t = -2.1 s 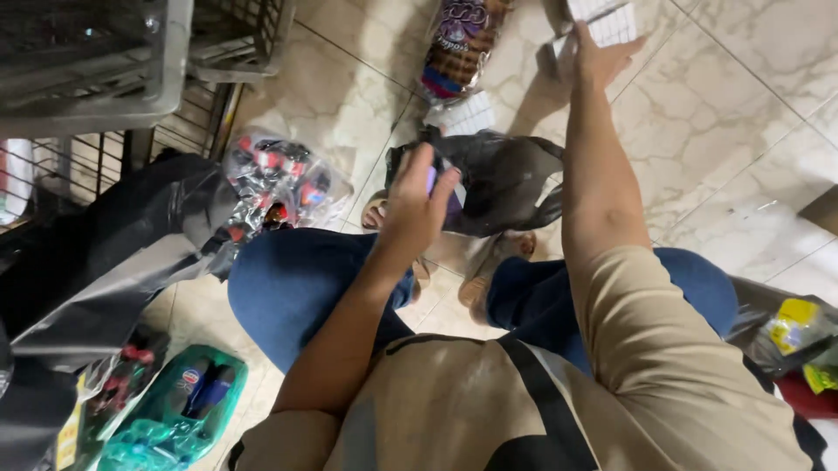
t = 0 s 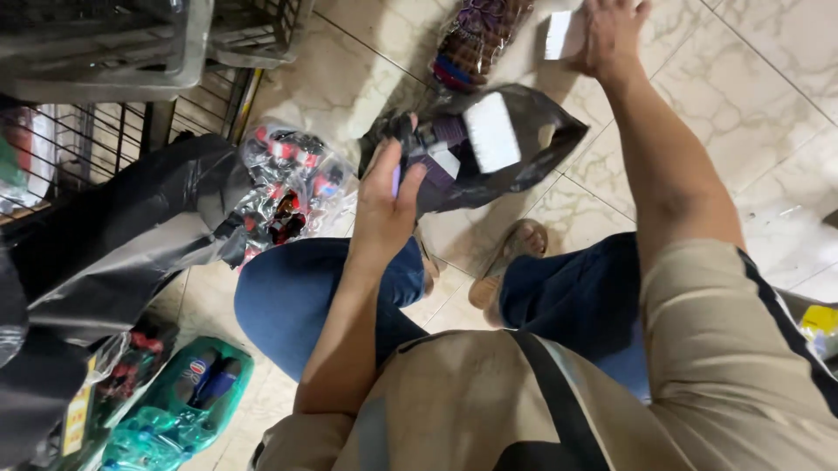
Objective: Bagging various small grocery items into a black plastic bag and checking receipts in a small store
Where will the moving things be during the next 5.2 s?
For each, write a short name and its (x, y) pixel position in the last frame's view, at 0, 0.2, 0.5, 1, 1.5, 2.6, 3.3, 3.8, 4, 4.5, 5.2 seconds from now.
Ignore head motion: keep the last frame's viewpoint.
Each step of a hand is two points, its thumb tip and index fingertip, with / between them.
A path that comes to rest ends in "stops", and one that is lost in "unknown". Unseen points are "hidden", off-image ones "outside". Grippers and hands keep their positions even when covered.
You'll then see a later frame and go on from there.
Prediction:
black plastic bag: (491, 150) (448, 153) (439, 154) (455, 166) (476, 260) (501, 200) (481, 193) (446, 229) (445, 230) (409, 190) (483, 146)
purple marker: (397, 181) (412, 166) (410, 150) (359, 155) (315, 200) (450, 224) (401, 189) (403, 182) (410, 171) (389, 165) (347, 175)
small purple and white box: (568, 35) (520, 49) (473, 151) hidden hidden hidden hidden hidden hidden hidden hidden
clear pack of cookies: (479, 39) (479, 39) (479, 39) (479, 39) (479, 39) (479, 39) (484, 52) (573, 73) (534, 114) (428, 236) (472, 122)
left hand: (419, 166)/(417, 124) (429, 157)/(425, 117) (429, 141)/(410, 110) (378, 144)/(355, 110) (359, 196)/(363, 139) (485, 245)/(514, 204) (470, 212)/(425, 107) (467, 205)/(427, 96) (471, 197)/(433, 103) (466, 196)/(398, 101) (389, 215)/(370, 88)
right hand: (553, 72)/(579, 21) (522, 90)/(524, 45) (509, 134)/(535, 100) (543, 211)/(529, 221) (623, 322)/(655, 329) (546, 52)/(517, 7) (487, 93)/(509, 19) (594, 80)/(581, 89) (522, 158)/(517, 112) (439, 230)/(427, 195) (575, 216)/(599, 192)

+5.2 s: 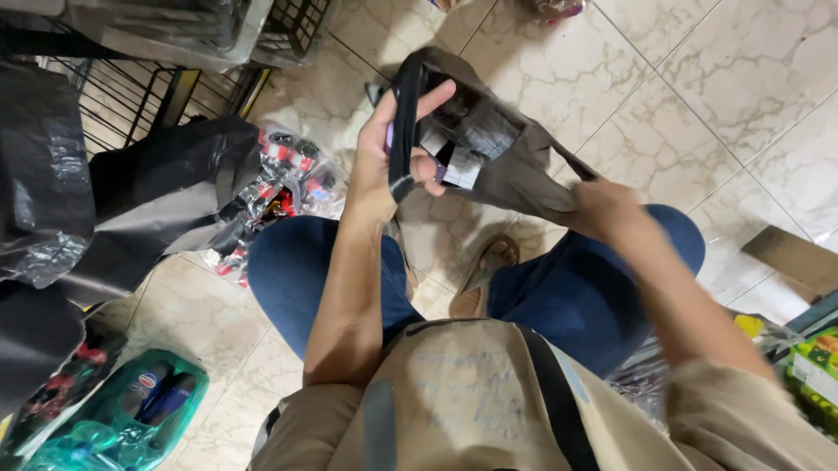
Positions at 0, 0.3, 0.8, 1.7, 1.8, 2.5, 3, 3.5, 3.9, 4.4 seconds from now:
black plastic bag: (484, 144) (485, 116) (460, 96) (456, 103) (439, 100) (436, 88) (432, 92) (417, 79) (441, 96) (445, 80)
purple marker: (390, 136) hidden hidden (372, 143) (372, 147) (372, 144) (378, 136) (380, 125) (381, 117) (383, 106)
clear pack of cookies: (557, 9) (557, 9) outside (422, 129) (416, 120) (416, 120) (416, 120) hidden hidden hidden
clear pack of cookies: outside outside outside outside outside outside (539, 18) (478, 64) outside outside
left hand: (430, 167)/(413, 68) (425, 148)/(434, 87) (427, 163)/(441, 117) (446, 171)/(393, 82) (439, 163)/(392, 77) (433, 164)/(397, 81) (439, 156)/(401, 78) (461, 128)/(421, 50) (438, 123)/(402, 44) (443, 127)/(399, 38)
right hand: (552, 222)/(571, 202) (587, 33)/(610, 17) (563, 7)/(576, 8) (471, 201)/(461, 151) (508, 155)/(453, 129) (477, 48)/outside (530, 27)/outside (491, 109)/(456, 52) (496, 59)/(522, 40) (537, 156)/(531, 85)

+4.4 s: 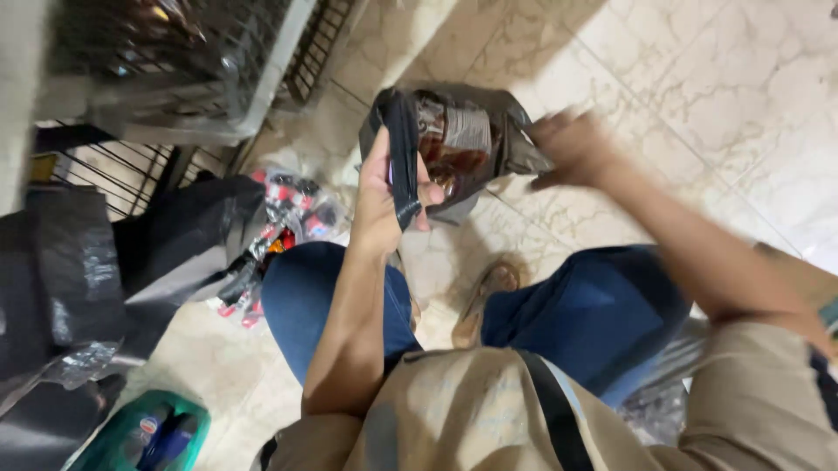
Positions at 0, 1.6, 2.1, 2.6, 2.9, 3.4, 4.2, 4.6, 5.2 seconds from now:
black plastic bag: (448, 147) (409, 113) (431, 96) (443, 98) (441, 103) (441, 108) (448, 144) (511, 318) hidden
purple marker: (390, 171) (408, 226) (405, 217) (390, 207) (381, 201) (368, 192) hidden hidden outside
clear pack of cookies: hidden hidden hidden outside (583, 7) (427, 178) (456, 190) hidden hidden
left hand: (448, 191)/(403, 107) (470, 250)/(444, 178) (464, 227)/(436, 158) (434, 227)/(397, 169) (461, 216)/(409, 134) (428, 189)/(365, 137) (430, 212)/(427, 214) (385, 398)/(392, 413) outside
right hand: (533, 193)/(525, 126) outside outside outside/(527, 9) (601, 21)/(606, 10) (469, 192)/(438, 147) (500, 191)/(513, 205) (482, 433)/(484, 442) unknown

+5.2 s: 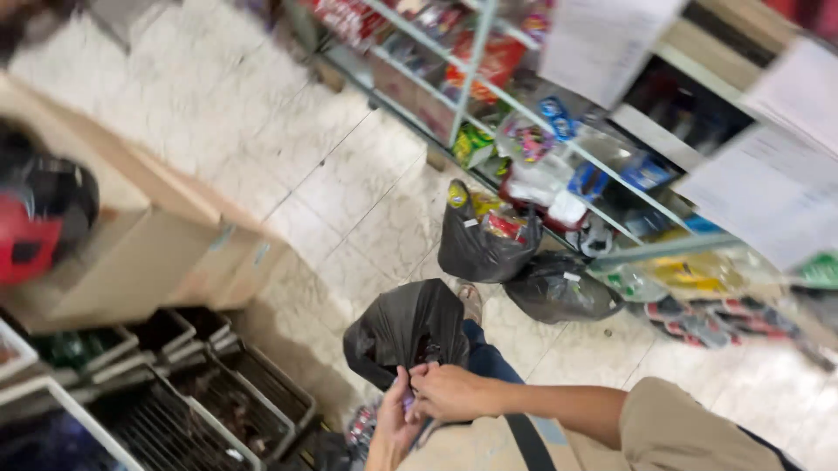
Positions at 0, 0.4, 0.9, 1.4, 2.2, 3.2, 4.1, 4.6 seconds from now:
black plastic bag: (406, 334) (421, 315) (455, 242) (504, 183) (516, 173) (541, 184) (431, 135) (395, 85)
purple marker: (407, 403) (394, 379) hidden hidden (462, 191) (537, 219) hidden hidden
pinkish paper receipt: (801, 89) (801, 89) (801, 89) (790, 113) (780, 135) (805, 143) (793, 170) (787, 183)
left hand: (402, 369)/(424, 368) (388, 343)/(396, 370) (415, 284)/(416, 316) (463, 210)/(434, 222) (470, 197)/(453, 185) (573, 219)/(543, 227) (428, 170)/(427, 166) (375, 89)/(401, 126)
right hand: (419, 406)/(419, 390) (518, 339)/(504, 322) (742, 156)/(743, 144) (805, 128)/outside (815, 171)/(807, 150) (796, 141)/outside outside outside

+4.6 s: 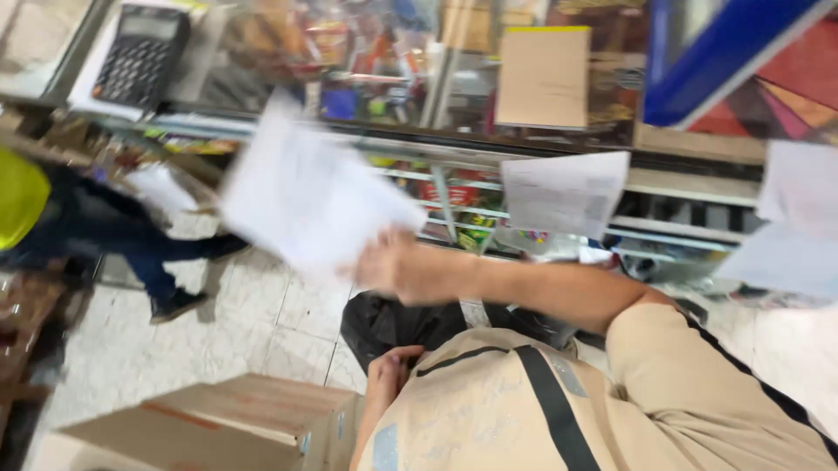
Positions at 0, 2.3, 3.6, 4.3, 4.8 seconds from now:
black plastic bag: (399, 327) (557, 360) outside outside outside
purple marker: hidden (589, 403) outside outside outside
handwritten paper receipt: (314, 196) (616, 342) outside outside outside
left hand: (387, 355)/(422, 352) (617, 391)/(587, 417) outside outside outside
right hand: (375, 263)/(344, 265) outside outside outside outside

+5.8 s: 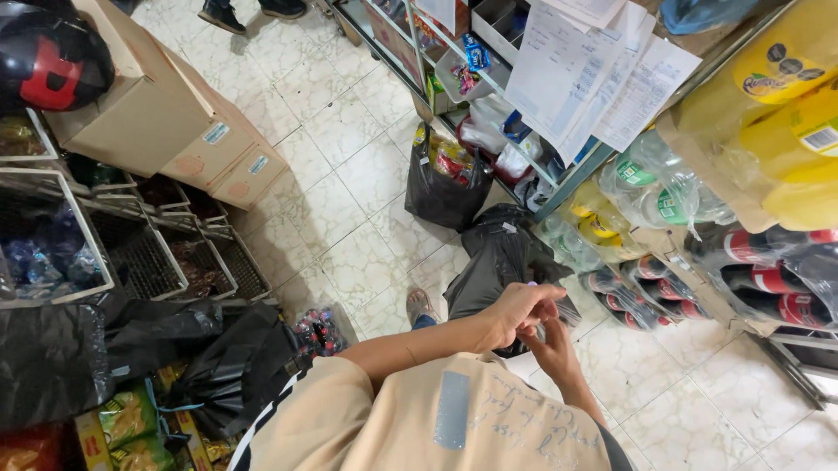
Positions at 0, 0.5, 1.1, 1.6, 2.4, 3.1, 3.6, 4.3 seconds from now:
black plastic bag: (500, 281) (500, 289) (508, 293) (538, 319) (571, 322) (568, 306) (571, 293) (564, 303)
purple marker: (532, 285) (532, 299) (533, 315) (451, 277) (342, 367) (340, 377) (367, 357) (375, 352)
left hand: (567, 292)/(557, 314) (562, 302)/(550, 319) (563, 301)/(565, 318) (473, 280)/(472, 284) (359, 373)/(351, 374) (355, 381)/(350, 385) (381, 360)/(377, 368) (389, 353)/(385, 361)
right hand: (516, 334)/(520, 324) (517, 333)/(517, 324) (532, 328)/(527, 326) (553, 339)/(549, 357) (580, 345)/(574, 352) (580, 308)/(583, 313) (581, 296)/(580, 301) (583, 308)/(596, 310)

